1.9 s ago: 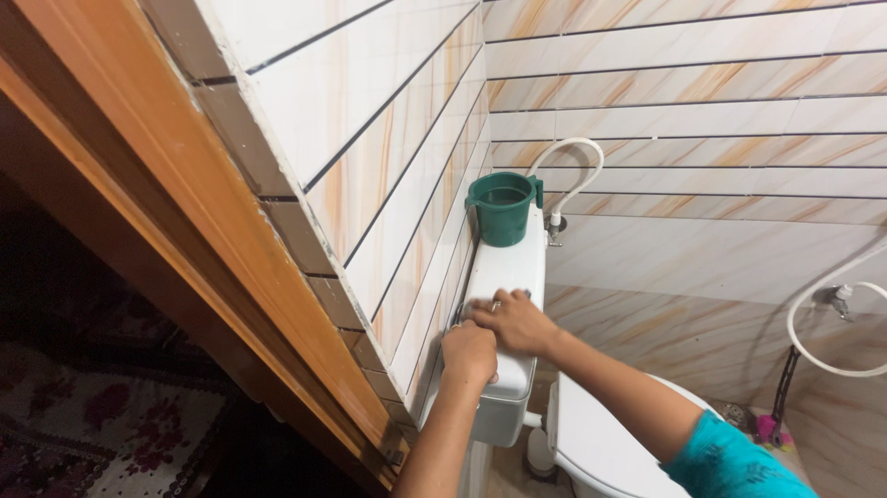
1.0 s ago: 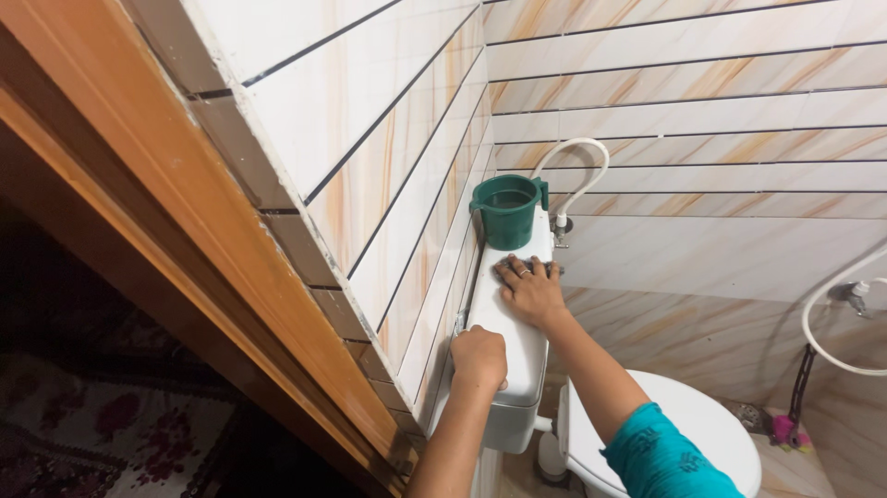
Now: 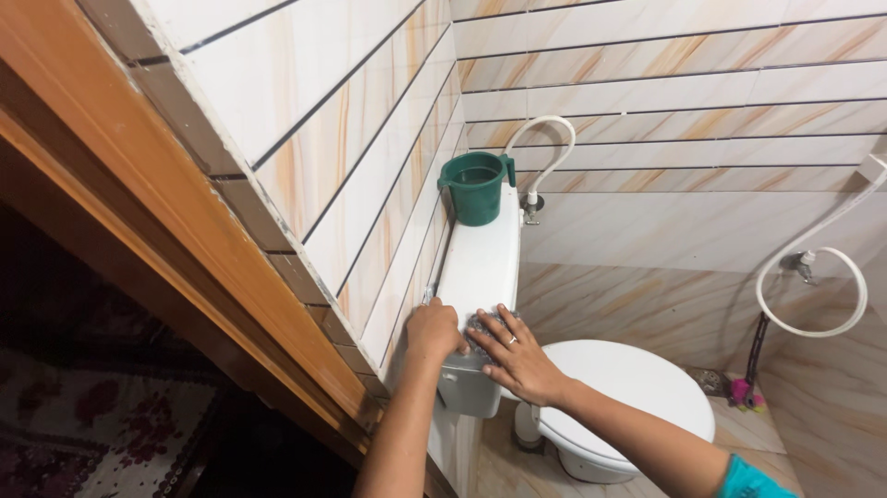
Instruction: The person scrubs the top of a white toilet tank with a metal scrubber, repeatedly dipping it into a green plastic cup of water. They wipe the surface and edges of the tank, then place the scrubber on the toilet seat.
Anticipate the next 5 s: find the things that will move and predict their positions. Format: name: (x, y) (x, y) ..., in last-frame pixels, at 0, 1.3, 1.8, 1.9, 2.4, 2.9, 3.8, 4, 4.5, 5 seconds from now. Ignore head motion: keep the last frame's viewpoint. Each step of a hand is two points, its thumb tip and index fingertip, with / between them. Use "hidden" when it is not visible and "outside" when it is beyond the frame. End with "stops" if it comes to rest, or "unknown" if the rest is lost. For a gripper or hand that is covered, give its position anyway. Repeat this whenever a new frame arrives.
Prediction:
grey metal scrubber: (481, 333) (487, 345) (501, 292) (507, 302) (521, 285) (523, 268) (483, 253) (489, 256) (488, 271) (490, 259)
left hand: (464, 354)/(451, 329) (441, 322)/(441, 322) (467, 297)/(464, 301) (472, 291)/(464, 296) (470, 279)/(458, 275) (471, 272)/(460, 267) stops
right hand: (484, 365)/(470, 329) (474, 383)/(473, 334) (508, 319)/(507, 277) (510, 331)/(513, 286) (519, 282)/(522, 272) (519, 250)/(522, 241) (489, 264)/(486, 257) (490, 269)/(492, 257) (499, 278)/(488, 268) (501, 265)/(490, 256)

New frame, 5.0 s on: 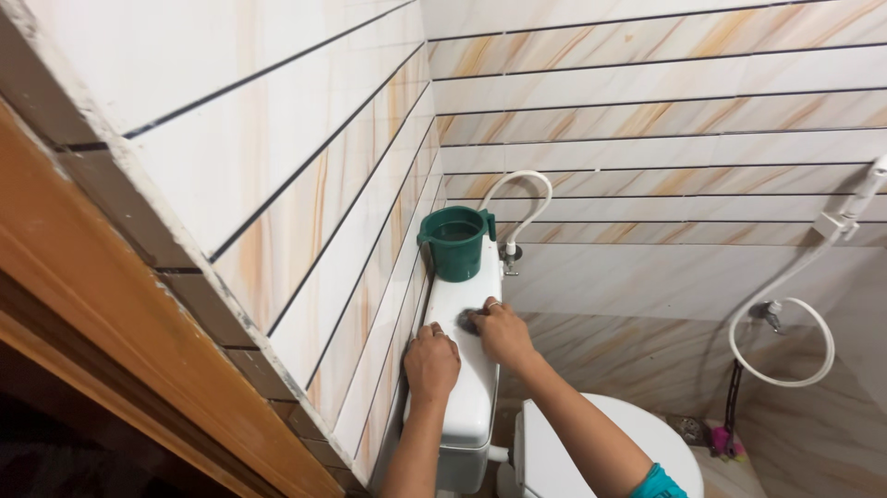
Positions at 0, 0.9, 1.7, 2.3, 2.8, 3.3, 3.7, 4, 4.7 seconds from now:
grey metal scrubber: (470, 321) (448, 316) (448, 319) (461, 307) (456, 307) (452, 307) (448, 329) (445, 381) (451, 405)
left hand: (447, 337)/(435, 328) (447, 337)/(440, 332) (450, 336)/(442, 334) (460, 222)/(458, 219) (464, 226)/(465, 232) (480, 281)/(478, 288) (437, 308)/(435, 304) (432, 324)/(435, 320) (437, 333)/(439, 331)
right hand: (482, 327)/(470, 317) (470, 317)/(455, 306) (465, 318)/(447, 309) (467, 317)/(455, 311) (466, 324)/(462, 312) (461, 307)/(457, 287) (456, 332)/(446, 320) (440, 401)/(425, 388) (432, 433)/(420, 406)

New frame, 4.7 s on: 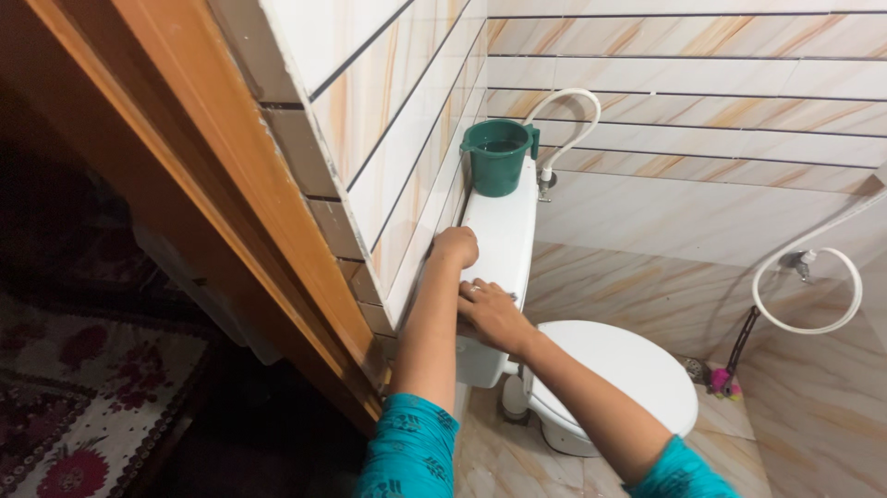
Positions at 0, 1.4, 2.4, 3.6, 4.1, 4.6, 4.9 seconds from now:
grey metal scrubber: (478, 304) (489, 312) (498, 246) (501, 213) (498, 215) (506, 219) (499, 217)
left hand: (465, 247)/(466, 246) (471, 257)/(474, 255) (469, 256)/(470, 256) (483, 247)/(484, 245) (481, 256)/(481, 248) (483, 262)/(480, 247) (488, 263)/(480, 247)
right hand: (458, 327)/(450, 301) (500, 329)/(489, 298) (503, 254)/(496, 238) (504, 225)/(505, 210) (502, 226)/(499, 211) (492, 240)/(482, 227) (498, 231)/(493, 215)

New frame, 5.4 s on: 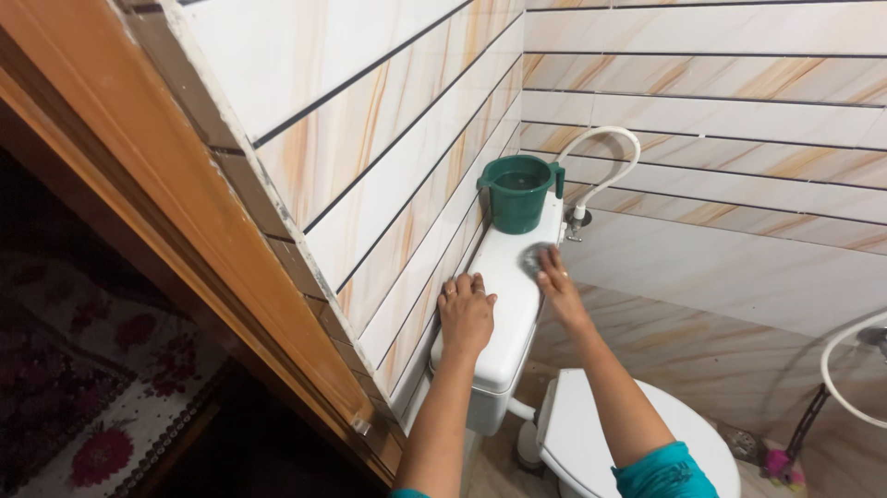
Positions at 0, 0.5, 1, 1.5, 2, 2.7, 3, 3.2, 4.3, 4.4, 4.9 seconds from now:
grey metal scrubber: (535, 259) (528, 346) (539, 300) (532, 316) (550, 256) (555, 242) (548, 266) (553, 228) (554, 218) (551, 215) (544, 271)
right hand: (539, 272)/(541, 250) (523, 367)/(536, 335) (536, 294)/(543, 273) (533, 327)/(539, 298) (550, 275)/(556, 243) (553, 258)/(560, 228) (550, 283)/(557, 251) (558, 243)/(560, 216) (557, 234)/(557, 201) (555, 237)/(557, 202) (545, 296)/(550, 257)

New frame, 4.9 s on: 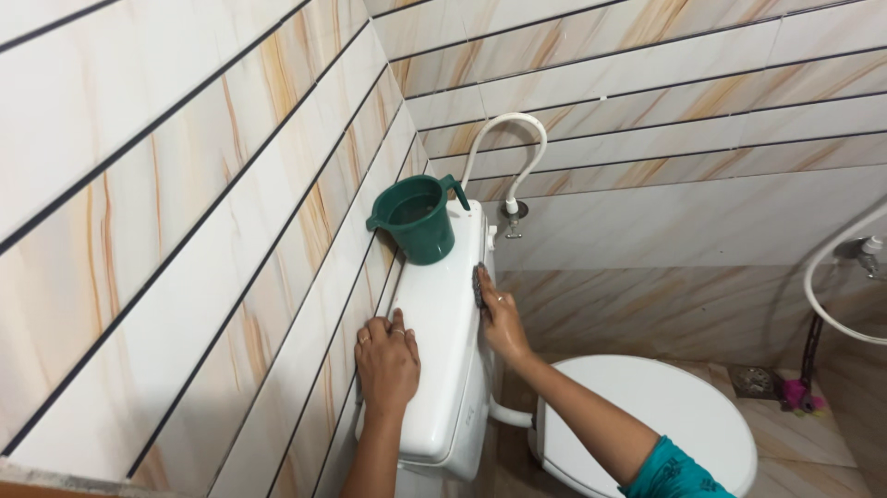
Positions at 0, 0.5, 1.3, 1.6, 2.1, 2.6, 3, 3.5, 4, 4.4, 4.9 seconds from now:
grey metal scrubber: (480, 286) (474, 322) (458, 419) (474, 335) (483, 306) (486, 273) (489, 274) (489, 279) (490, 283) (490, 285) (498, 300)
right hand: (488, 312)/(480, 271) (485, 347)/(476, 299) (475, 452)/(459, 407) (486, 362)/(476, 312) (494, 332)/(487, 291) (495, 293)/(489, 268) (496, 287)/(488, 264) (494, 294)/(487, 272) (497, 291)/(492, 271) (499, 296)/(489, 275) (499, 314)/(493, 289)

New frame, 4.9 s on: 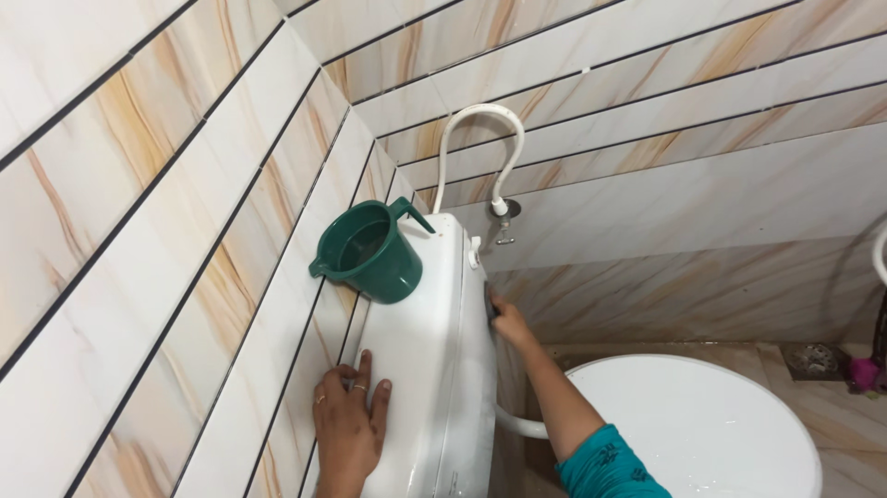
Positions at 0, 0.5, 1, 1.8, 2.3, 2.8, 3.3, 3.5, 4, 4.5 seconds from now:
grey metal scrubber: (491, 304) (500, 339) (454, 327) (404, 364) (411, 335) (400, 385) (387, 387) (388, 386) (393, 337) (383, 353)
left hand: (385, 386)/(365, 359) (387, 380)/(365, 357) (371, 385)/(351, 362) (357, 398)/(341, 386) (352, 409)/(346, 392) (319, 432)/(327, 409) (321, 441)/(330, 417) (322, 442)/(331, 420) (320, 447)/(327, 428) (310, 452)/(315, 425)
right hand: (493, 322)/(485, 292) (505, 352)/(498, 320) (457, 358)/(452, 308) (395, 401)/(378, 373) (396, 376)/(383, 348) (384, 426)/(370, 395) (359, 441)/(352, 405) (360, 443)/(351, 404) (358, 375)/(352, 346) (347, 399)/(348, 366)

